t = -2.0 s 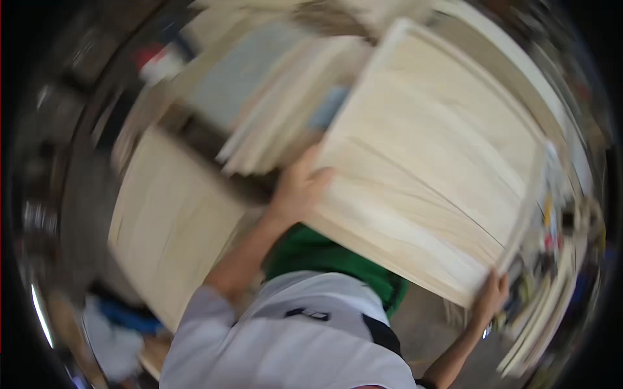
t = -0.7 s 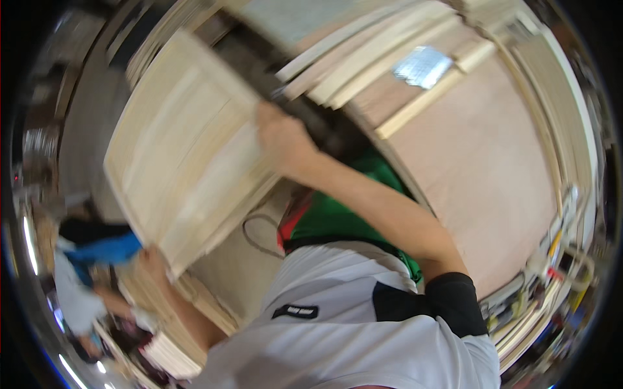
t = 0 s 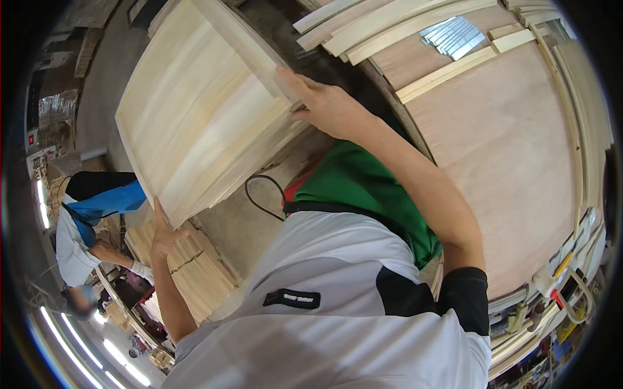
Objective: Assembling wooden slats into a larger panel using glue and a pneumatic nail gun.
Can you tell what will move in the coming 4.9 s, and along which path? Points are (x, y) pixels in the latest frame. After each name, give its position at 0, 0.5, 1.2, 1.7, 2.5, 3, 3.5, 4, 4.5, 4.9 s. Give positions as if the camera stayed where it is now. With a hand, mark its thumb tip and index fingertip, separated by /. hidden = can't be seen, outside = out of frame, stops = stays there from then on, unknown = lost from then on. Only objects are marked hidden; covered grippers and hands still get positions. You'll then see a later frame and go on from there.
framed wooden panel: (202, 112) (205, 109) (212, 90) (273, 29) stops
wide pale wooden board: hidden hidden hidden hidden hidden hidden (566, 136) (568, 137) (547, 171) (541, 169)
wide pale wooden board: hidden hidden hidden hidden hidden hidden (561, 132) (564, 131) (528, 159) (524, 157)
left hand: (186, 229)/(157, 196) (183, 224)/(158, 199) (150, 192)/(141, 157) (506, 14)/(505, 9) unknown
right hand: (300, 114)/(287, 71) (298, 111)/(282, 68) (292, 111)/(292, 80) (570, 166)/(572, 159) (607, 207)/(605, 210) (598, 232)/(596, 230) (559, 234)/(558, 236) (564, 229)/(564, 232) (523, 266)/(525, 266) (523, 264)/(526, 265)

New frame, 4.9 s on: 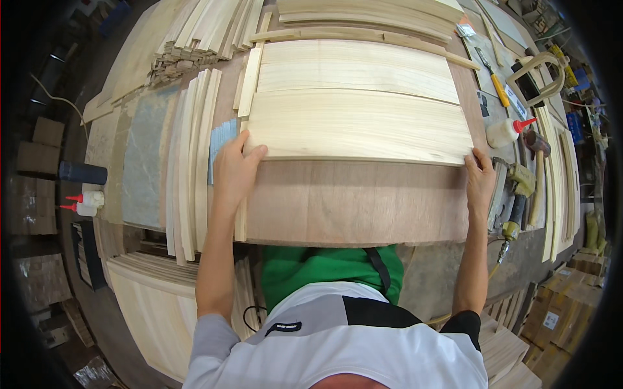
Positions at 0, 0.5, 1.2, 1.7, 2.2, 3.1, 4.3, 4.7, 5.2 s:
wide pale wooden board: (355, 128) (355, 121) (348, 117) stops
wide pale wooden board: (355, 124) (355, 116) (350, 186) (354, 194) stops
white glue bottle with red nozzle: (502, 133) (502, 133) (502, 133) (502, 133) (502, 133) (502, 133) (510, 110) (339, 161) (358, 162)
left hand: (262, 146)/(244, 133) (264, 137)/(244, 125) (261, 227)/(245, 208) (269, 207)/(259, 190) (346, 148)/(335, 118) (340, 149)/(331, 125) (355, 233)/(353, 202) (334, 173)/(343, 152) (362, 186)/(354, 154)
right hand: (469, 155)/(474, 148) (464, 150)/(471, 144) (470, 225)/(476, 216) (467, 225)/(473, 214) (464, 151)/(471, 143) (456, 100)/(460, 92) (505, 120)/(508, 108) (359, 188)/(373, 118) (384, 178)/(375, 150)

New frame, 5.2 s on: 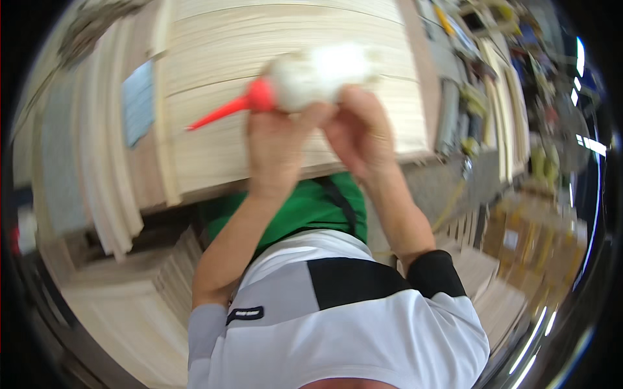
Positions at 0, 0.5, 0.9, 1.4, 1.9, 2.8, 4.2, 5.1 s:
white glue bottle with red nozzle: (311, 80) (336, 156) (340, 169) (319, 137) (280, 102) (320, 36) (211, 100) (207, 70)
left hand: (325, 103)/(308, 69) (350, 155)/(336, 121) (358, 177)/(345, 139) (339, 134)/(313, 102) (275, 139)/(244, 103) (309, 163)/(312, 133) (309, 160)/(308, 139) (310, 162)/(308, 133)
right hand: (352, 91)/(331, 65) (435, 136)/(441, 129) (429, 130)/(438, 124) (414, 126)/(425, 104) (327, 120)/(315, 103) (361, 32)/(332, 9) (219, 116)/(217, 71) (212, 76)/(218, 44)

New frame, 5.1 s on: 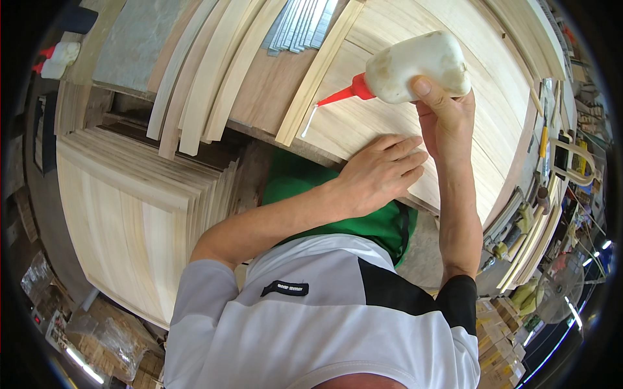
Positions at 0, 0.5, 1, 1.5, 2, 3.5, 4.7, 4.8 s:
white glue bottle with red nozzle: (411, 70) (436, 18) outside outside outside (549, 109) (546, 124) (546, 129)
left hand: (403, 190)/(420, 168) (400, 193)/(416, 169) (399, 198)/(418, 174) (398, 201)/(415, 177) (399, 201)/(411, 179) (369, 195)/(389, 171) (373, 191)/(392, 166) (376, 189)/(394, 166)
right hand: (415, 81)/(421, 50) (441, 21)/(443, 7) outside outside outside (555, 105)/(561, 109) (552, 123)/(554, 123) (551, 128)/(553, 128)

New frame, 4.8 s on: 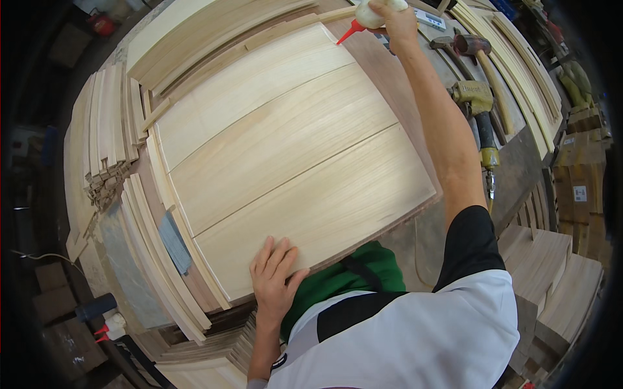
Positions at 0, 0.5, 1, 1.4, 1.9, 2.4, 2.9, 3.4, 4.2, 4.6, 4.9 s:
white glue bottle with red nozzle: (376, 12) (412, 40) (451, 86) (477, 131) (454, 166) (253, 273) (296, 254) (437, 205) (525, 158) (412, 34) (424, 59)
right hand: (373, 5)/outside (409, 31)/(409, 24) (450, 79)/(450, 68) (478, 131)/(480, 115) (467, 177)/(462, 147) (252, 283)/(252, 243) (294, 267)/(298, 228) (433, 220)/(444, 186) (540, 167)/(529, 145) (419, 52)/(421, 24) (431, 56)/(419, 42)

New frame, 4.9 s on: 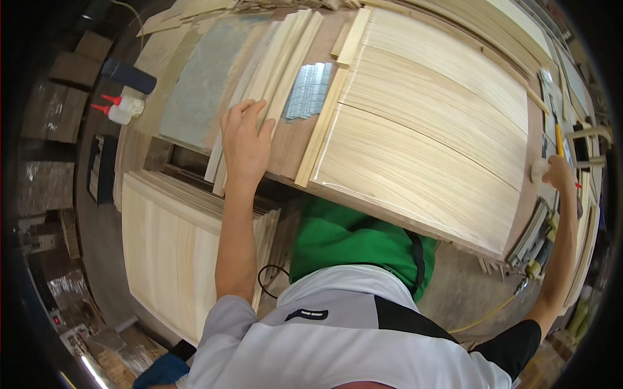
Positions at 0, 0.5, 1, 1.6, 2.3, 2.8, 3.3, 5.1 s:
narrow wooden strip: hidden hidden outside outside (367, 96) (355, 95) (347, 110) (334, 99)
left hand: (269, 123)/(260, 103) (260, 96)/(249, 82) (332, 14)/(330, 5) outside (333, 198)/(339, 167) (333, 198)/(330, 163) (325, 189)/(323, 160) (367, 30)/(366, 20)
right hand: (550, 176)/(552, 161) (520, 172)/(524, 158) (512, 215)/(517, 204) (510, 196)/(513, 185) (381, 67)/(389, 57) (370, 66)/(377, 56) (371, 62)/(374, 61) (545, 243)/(541, 246)

